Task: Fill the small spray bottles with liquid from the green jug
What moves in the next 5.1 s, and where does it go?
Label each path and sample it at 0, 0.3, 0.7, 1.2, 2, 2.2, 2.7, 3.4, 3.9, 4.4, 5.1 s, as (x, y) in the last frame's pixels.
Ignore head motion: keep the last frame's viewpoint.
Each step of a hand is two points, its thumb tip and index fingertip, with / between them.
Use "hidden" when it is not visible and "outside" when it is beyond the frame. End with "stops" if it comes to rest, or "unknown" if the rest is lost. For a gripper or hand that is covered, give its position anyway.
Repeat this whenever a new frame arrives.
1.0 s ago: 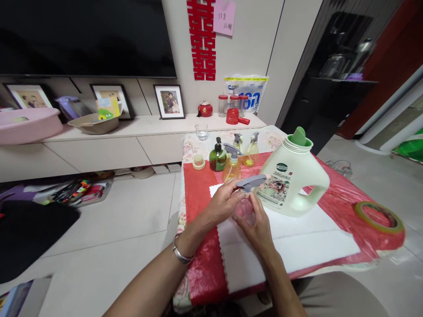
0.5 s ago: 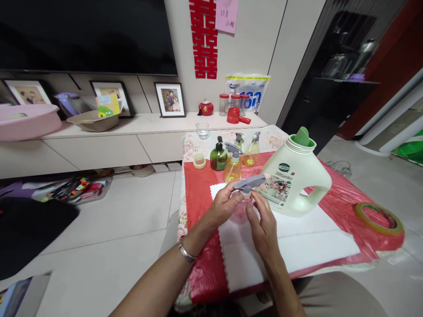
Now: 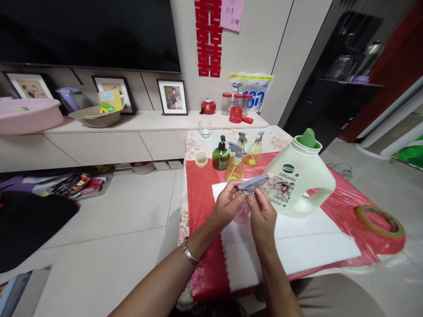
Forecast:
pink spray bottle: (243, 209) (240, 203) (239, 203) (240, 203) (242, 203) (241, 203) (240, 203) (241, 203) (241, 200) stops
gray spray head with pink trigger: (254, 183) (256, 183) (257, 185) (260, 186) (261, 185) (254, 183) (252, 185) (250, 188) (252, 192) (249, 190) (247, 179)
left hand: (247, 194)/(247, 183) (250, 206)/(245, 184) (247, 205)/(245, 187) (248, 206)/(246, 188) (248, 208)/(246, 188) (249, 208)/(246, 188) (250, 207)/(246, 186) (255, 203)/(248, 185) (253, 196)/(250, 188) (256, 199)/(250, 185) (254, 200)/(248, 188)
right hand: (250, 195)/(249, 188) (251, 194)/(248, 192) (247, 195)/(250, 191) (251, 197)/(251, 191) (268, 193)/(271, 176) (258, 185)/(256, 178) (257, 189)/(254, 184) (253, 189)/(255, 194) (266, 188)/(251, 193) (255, 188)/(252, 194) (249, 185)/(242, 164)

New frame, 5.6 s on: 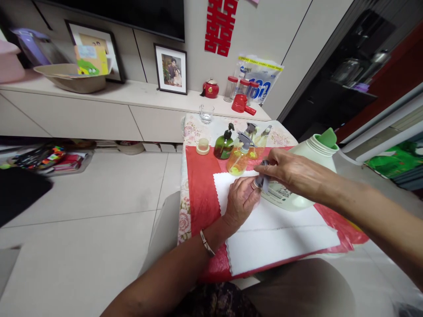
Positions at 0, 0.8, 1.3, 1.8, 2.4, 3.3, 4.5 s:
left hand: (259, 189)/(258, 180) (261, 192)/(258, 180) (261, 189)/(258, 181) (260, 188)/(260, 177) (256, 192)/(255, 174) (255, 194)/(255, 180) (257, 202)/(245, 174)
right hand: (268, 174)/(259, 176) (264, 178)/(271, 184) (257, 174)/(270, 184) (260, 192)/(266, 197) (256, 191)/(258, 183) (257, 188)/(265, 193) (260, 184)/(258, 183)

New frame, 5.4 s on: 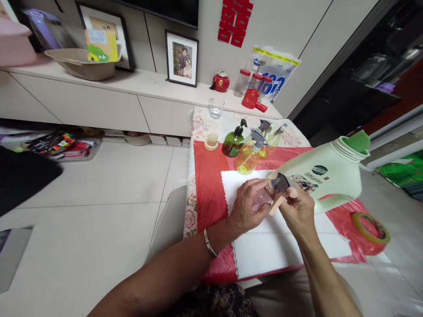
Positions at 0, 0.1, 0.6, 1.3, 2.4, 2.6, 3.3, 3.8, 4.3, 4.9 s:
left hand: (268, 203)/(269, 182) (267, 203)/(270, 182) (266, 201)/(272, 185) (265, 203)/(268, 181) (266, 204)/(271, 179) (265, 204)/(271, 178) (267, 196)/(276, 179) (275, 189)/(274, 184) (272, 191)/(270, 168) (280, 192)/(279, 172)
right hand: (271, 193)/(274, 192) (271, 191)/(275, 187) (269, 189)/(270, 187) (272, 190)/(269, 186) (275, 192)/(272, 182) (274, 191)/(274, 183) (271, 190)/(272, 181) (267, 193)/(274, 185) (261, 195)/(268, 183) (258, 197)/(262, 185)

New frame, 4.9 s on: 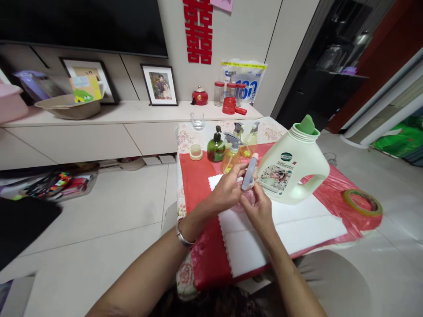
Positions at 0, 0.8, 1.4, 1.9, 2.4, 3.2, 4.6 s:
gray spray head with pink trigger: (250, 173) (253, 173) (256, 175) (257, 178) (250, 178) (249, 174) (250, 172)
left hand: (255, 184)/(252, 166) (255, 184)/(254, 181) (253, 184)/(252, 184) (251, 184)/(250, 177) stops

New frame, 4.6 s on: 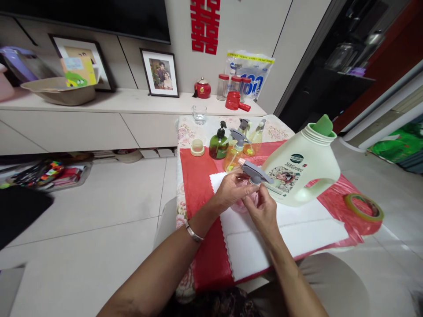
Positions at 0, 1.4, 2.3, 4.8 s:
gray spray head with pink trigger: (256, 173) (257, 174) (267, 172) hidden
left hand: (260, 188)/(257, 176) (249, 181)/(249, 179) (253, 208)/(250, 176) unknown
right hand: (243, 195)/(248, 183) (247, 185)/(254, 178) (248, 200)/(253, 182) unknown

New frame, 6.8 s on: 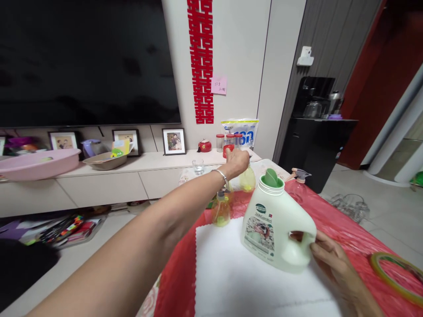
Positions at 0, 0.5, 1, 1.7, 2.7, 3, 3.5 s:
ribbed yellow spray bottle: (247, 179) (224, 173) (219, 254) (229, 271) (238, 270) (258, 267) (251, 265)
gray spray head with pale green trigger: (247, 156) (218, 132) (206, 215) (214, 220) (162, 198) (188, 211) (199, 224)
left hand: (246, 160)/(244, 162) (216, 137)/(222, 135) (204, 219)/(213, 214) (202, 240)/(211, 220) (170, 200)/(171, 202) (195, 217)/(190, 223) (202, 231)/(200, 227)
right hand: (310, 243)/(295, 225) (324, 239)/(316, 223) (258, 279)/(253, 243) (230, 298)/(224, 240) (235, 300)/(231, 242) (268, 293)/(247, 238) (258, 290)/(243, 239)

